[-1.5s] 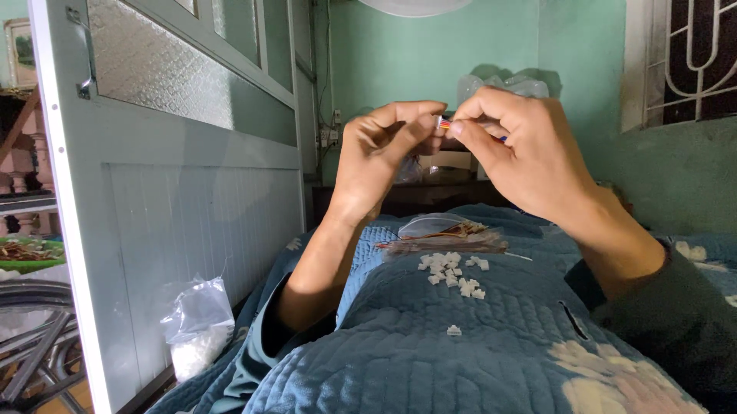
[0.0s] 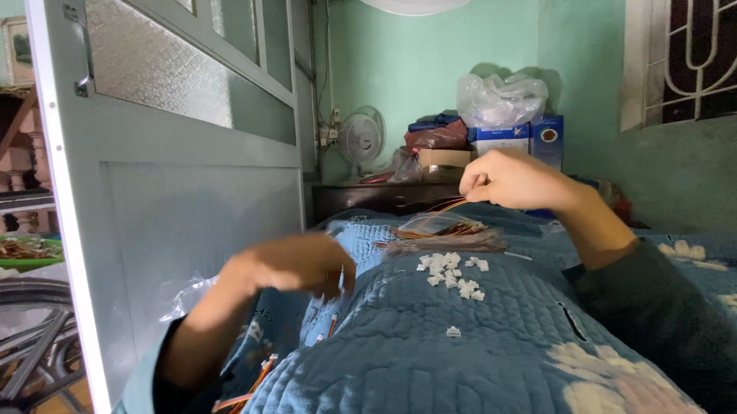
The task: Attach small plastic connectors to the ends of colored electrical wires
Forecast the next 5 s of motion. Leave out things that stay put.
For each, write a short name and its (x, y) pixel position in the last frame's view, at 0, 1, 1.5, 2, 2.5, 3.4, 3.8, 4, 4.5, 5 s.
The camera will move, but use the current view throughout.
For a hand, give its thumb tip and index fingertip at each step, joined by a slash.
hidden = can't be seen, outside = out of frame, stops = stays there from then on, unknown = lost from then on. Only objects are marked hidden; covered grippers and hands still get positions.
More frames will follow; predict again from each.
red, yellow and black wire set: (449, 206) (455, 194) (450, 133) (445, 107) (471, 92) (470, 172) (471, 194) (475, 185) (499, 156) (500, 163)
left hand: (344, 291)/(348, 293) (436, 236)/(434, 234) (437, 226)/(437, 214) (451, 158)/(451, 153) (452, 163)/(459, 159) (475, 157)/(470, 136) (470, 150)/(467, 139) (463, 128)/(460, 131) (493, 270)/(495, 264) (492, 271)/(496, 261)
right hand: (464, 195)/(465, 198) (475, 167)/(478, 175) (488, 141)/(474, 130) (452, 149)/(450, 142) (452, 149)/(453, 142) (463, 137)/(464, 141) (448, 167)/(460, 166) (450, 150)/(454, 154) (469, 129)/(469, 136) (464, 145)/(467, 140)

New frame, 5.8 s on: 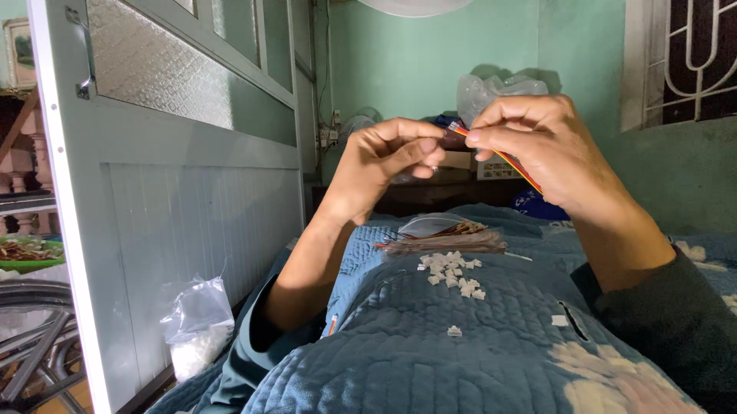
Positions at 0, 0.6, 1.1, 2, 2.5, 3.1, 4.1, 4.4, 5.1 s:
red, yellow and black wire set: (502, 158) (503, 159) (496, 149) (452, 131) (455, 139) (451, 132) (443, 130) (446, 171) hidden
left hand: (432, 145)/(442, 134) (427, 128)/(438, 128) (421, 110)/(437, 114) (430, 128)/(447, 118) (434, 137)/(448, 122) (434, 132)/(447, 122) (433, 122)/(435, 137) (389, 105)/(403, 118) (340, 289)/(344, 283)
right hand: (467, 135)/(470, 143) (463, 137)/(457, 138) (457, 126)/(451, 130) (458, 131)/(460, 141) (468, 142)/(461, 155) (458, 135)/(455, 141) (449, 128)/(448, 141) (468, 118)/(459, 150) (451, 242)/(467, 243)

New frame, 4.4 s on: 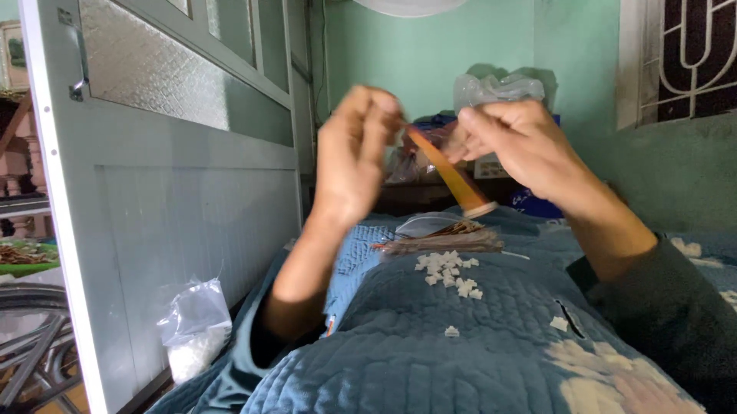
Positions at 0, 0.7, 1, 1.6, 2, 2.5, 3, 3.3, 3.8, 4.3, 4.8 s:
red, yellow and black wire set: hidden (439, 234) (434, 209) (454, 98) (475, 73) (469, 79) (479, 81) (482, 112) (457, 181) (475, 162) (502, 135)
small white plastic connector: (558, 323) (558, 323) (558, 323) (558, 323) (558, 323) (558, 323) (558, 323) (558, 323) (558, 323) (558, 323) (511, 247)
left hand: (387, 103)/(400, 116) (338, 289)/(342, 282) (410, 218)/(411, 202) (450, 145)/(463, 127) (439, 126)/(459, 121) (444, 148)/(453, 121) (449, 150)/(440, 129) (458, 176)/(457, 142) (465, 126)/(458, 111) (455, 106)/(455, 108) (552, 338)/(576, 343)
right hand: (466, 115)/(458, 148) (450, 241)/(466, 241) (458, 197)/(460, 199) (485, 103)/(492, 118) (451, 146)/(440, 145) (446, 144)/(442, 141) (446, 137)/(447, 139) (469, 105)/(476, 108) (448, 142)/(449, 152) (448, 126)/(451, 129) (472, 105)/(473, 106)

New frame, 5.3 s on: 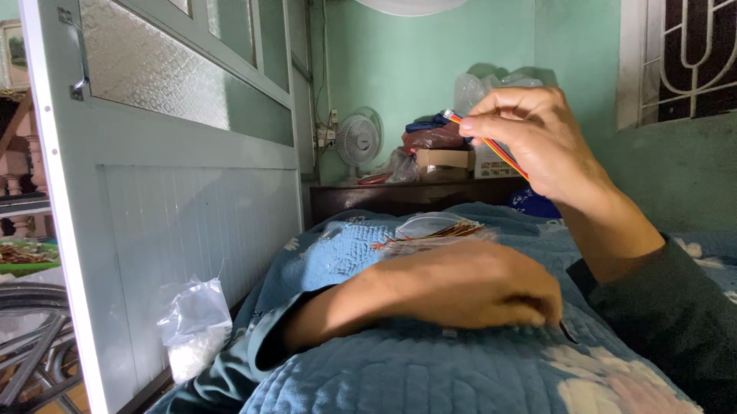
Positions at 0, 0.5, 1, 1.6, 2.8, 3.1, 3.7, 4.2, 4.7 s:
red, yellow and black wire set: (493, 147) (494, 143) (486, 136) (452, 116) (448, 117) (446, 114) (441, 113) (422, 121) (428, 203)
small white plastic connector: (466, 180) (425, 117) (434, 113) (440, 114) (440, 112) (437, 111) (406, 98) (377, 87) hidden
left hand: (539, 320)/(550, 325) (417, 116)/(422, 113) (425, 106)/(441, 106) (431, 110)/(444, 107) (431, 111)/(446, 107) (431, 110)/(444, 105) (429, 109)/(436, 116) (387, 89)/(385, 91) (456, 138)/(459, 133)
right hand: (463, 124)/(465, 131) (452, 122)/(450, 121) (450, 122)/(447, 118) (457, 117)/(455, 126) (455, 118)/(457, 128) (454, 114)/(458, 129) (451, 113)/(450, 130) (462, 138)/(454, 154) (456, 235)/(456, 238)

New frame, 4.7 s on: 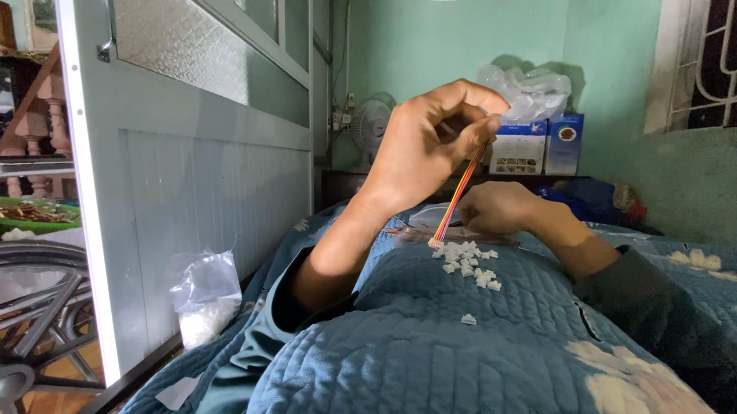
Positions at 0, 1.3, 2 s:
red, yellow and black wire set: hidden (470, 71) (496, 74)
left hand: (497, 123)/(500, 118) (491, 148)/(491, 138) (480, 149)/(471, 146)
right hand: (475, 228)/(474, 230) (483, 124)/(479, 114) (471, 128)/(471, 129)

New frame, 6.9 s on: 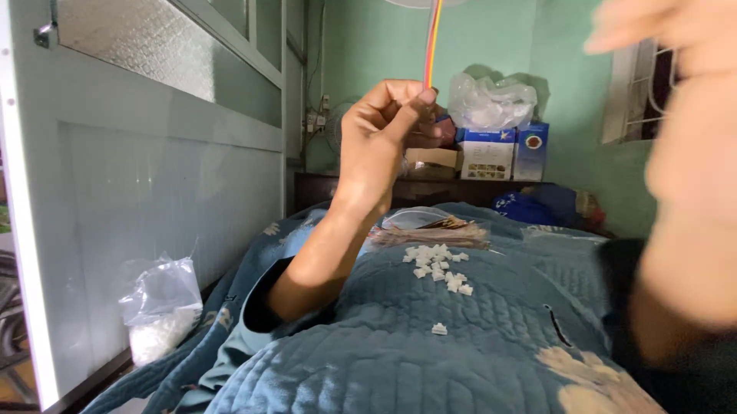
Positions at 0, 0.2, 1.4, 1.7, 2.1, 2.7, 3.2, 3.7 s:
red, yellow and black wire set: (432, 46) (430, 50) (445, 88) (447, 88) (446, 88) (443, 151) (444, 171) (442, 173)
left hand: (426, 96)/(429, 103) (426, 100)/(428, 104) (432, 150)/(431, 152) (432, 151)/(431, 154) (437, 154)/(434, 154) (451, 200)/(445, 200) (447, 226)/(440, 226) (450, 206)/(446, 209)
right hand: (665, 82)/(607, 35) (499, 41)/(485, 46) (428, 137)/(427, 138) (428, 137)/(427, 138) (428, 138)/(428, 138) (430, 141)/(436, 138) (435, 143)/(436, 143) (435, 144)/(439, 146)

